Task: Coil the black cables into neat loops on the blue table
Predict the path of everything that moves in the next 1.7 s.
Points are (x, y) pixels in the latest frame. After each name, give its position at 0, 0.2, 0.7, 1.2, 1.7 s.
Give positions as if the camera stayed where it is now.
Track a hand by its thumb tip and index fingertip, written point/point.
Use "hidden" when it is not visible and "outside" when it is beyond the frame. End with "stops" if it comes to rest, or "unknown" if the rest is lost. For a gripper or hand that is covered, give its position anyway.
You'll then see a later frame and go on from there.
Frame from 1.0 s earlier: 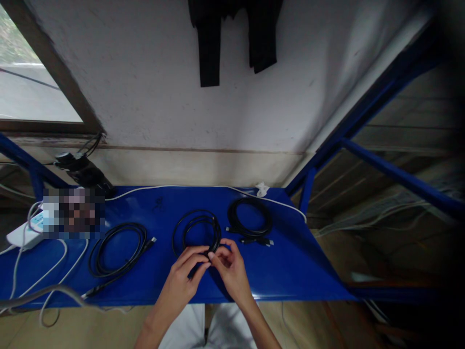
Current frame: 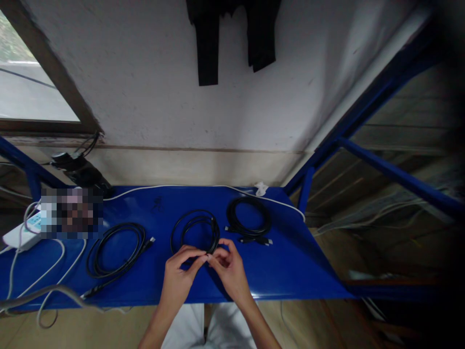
coiled black cable: (195, 234) (195, 233) (193, 234) (193, 236) (151, 230)
left hand: (206, 256)/(207, 255) (205, 256)/(206, 257) (201, 257)/(204, 257) (196, 266)/(209, 255) (139, 281)/(156, 268)
right hand: (207, 254)/(216, 243) (207, 255)/(212, 245) (206, 258)/(206, 250) (206, 253)/(209, 249) (161, 256)/(166, 252)

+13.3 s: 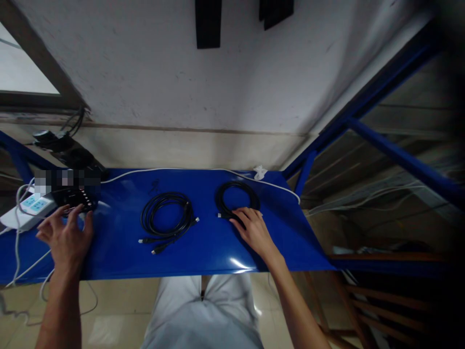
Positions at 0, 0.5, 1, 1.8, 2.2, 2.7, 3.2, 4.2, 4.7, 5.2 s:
coiled black cable: (238, 200) (240, 199) (253, 184) (196, 220) (211, 201) (211, 169) (202, 181) (193, 186) (192, 187) (189, 195)
left hand: (92, 215)/(85, 205) (111, 222)/(111, 212) (123, 225)/(123, 215) (201, 248)/(217, 239) (183, 218)/(186, 209) (150, 188)/(148, 183) (150, 188)/(147, 189) (195, 199)/(195, 194) (201, 205)/(196, 194) (200, 209)/(197, 203)
right hand: (233, 220)/(232, 213) (241, 202)/(241, 199) (251, 208)/(254, 199) (200, 235)/(203, 230) (220, 203)/(219, 209) (202, 180)/(205, 185) (189, 196)/(196, 196) (201, 183)/(195, 191) (197, 184)/(199, 191) (192, 188)/(196, 193)

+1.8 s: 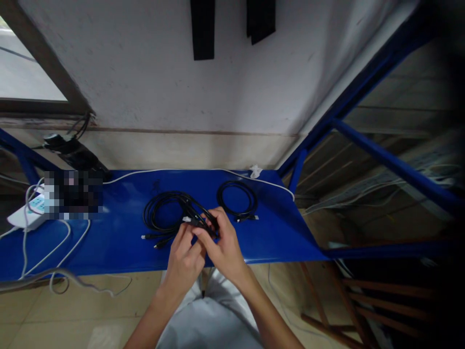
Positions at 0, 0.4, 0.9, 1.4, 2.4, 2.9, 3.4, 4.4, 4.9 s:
coiled black cable: (196, 213) (210, 196) (209, 167) (201, 180) (192, 184) (191, 185) (189, 193) (193, 188) (194, 189)
left hand: (201, 239)/(216, 230) (184, 212)/(187, 203) (151, 188)/(149, 184) (151, 188)/(149, 189) (194, 196)/(195, 191) (201, 202)/(196, 191) (200, 205)/(196, 200) (199, 192)/(197, 192) (200, 200)/(204, 197)
right hand: (200, 225)/(203, 221) (218, 196)/(218, 202) (201, 176)/(204, 182) (189, 193)/(195, 194) (200, 181)/(194, 189) (196, 181)/(198, 188) (192, 185)/(196, 190) (197, 183)/(199, 190) (205, 178)/(207, 184)

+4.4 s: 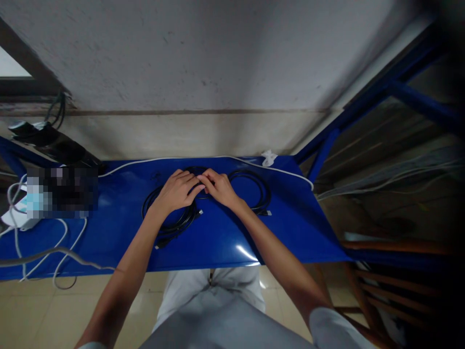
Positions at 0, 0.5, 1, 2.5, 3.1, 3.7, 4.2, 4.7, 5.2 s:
coiled black cable: (195, 180) (197, 182) (198, 181) (198, 169) (198, 169) (200, 170) (196, 171) (192, 174) (190, 175)
left hand: (202, 186)/(200, 186) (204, 194)/(208, 190) (207, 195)/(207, 193) (195, 177)/(197, 171) (197, 178)/(200, 173) (199, 180)/(201, 174) (198, 180)/(200, 176) (198, 178)/(198, 181) (198, 179)/(198, 184)
right hand: (199, 177)/(202, 183) (208, 170)/(211, 177) (212, 167)/(213, 165) (200, 182)/(197, 180) (198, 180)/(200, 181) (201, 177)/(200, 183) (200, 179)/(200, 184) (201, 178)/(205, 188) (199, 180)/(205, 189)

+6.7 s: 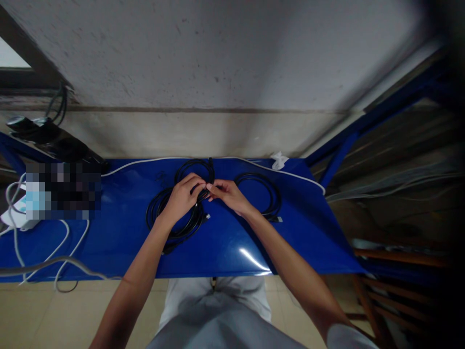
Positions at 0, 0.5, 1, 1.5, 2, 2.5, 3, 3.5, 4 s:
coiled black cable: (175, 213) (175, 213) (175, 213) (175, 213) (172, 212) (203, 216) (204, 214) stops
coiled black cable: (174, 217) (174, 217) (174, 217) (174, 217) (172, 216) (202, 220) stops
coiled black cable: (194, 178) (202, 177) (181, 210) (176, 212) (174, 209) (203, 212) (205, 209) stops
left hand: (204, 184)/(206, 186) (206, 191)/(207, 193) (178, 234)/(184, 237) (176, 240)/(181, 240) (171, 234)/(177, 235) (196, 233)/(203, 235) (184, 210)/(188, 205) (164, 186)/(164, 186) (201, 183)/(201, 181)
right hand: (208, 185)/(209, 193) (209, 190)/(217, 194) (191, 240)/(193, 239) (195, 246)/(192, 241) (171, 202)/(169, 182) (209, 192)/(206, 190) (201, 190)/(205, 191) (206, 189)/(202, 183) (208, 188)/(201, 183)

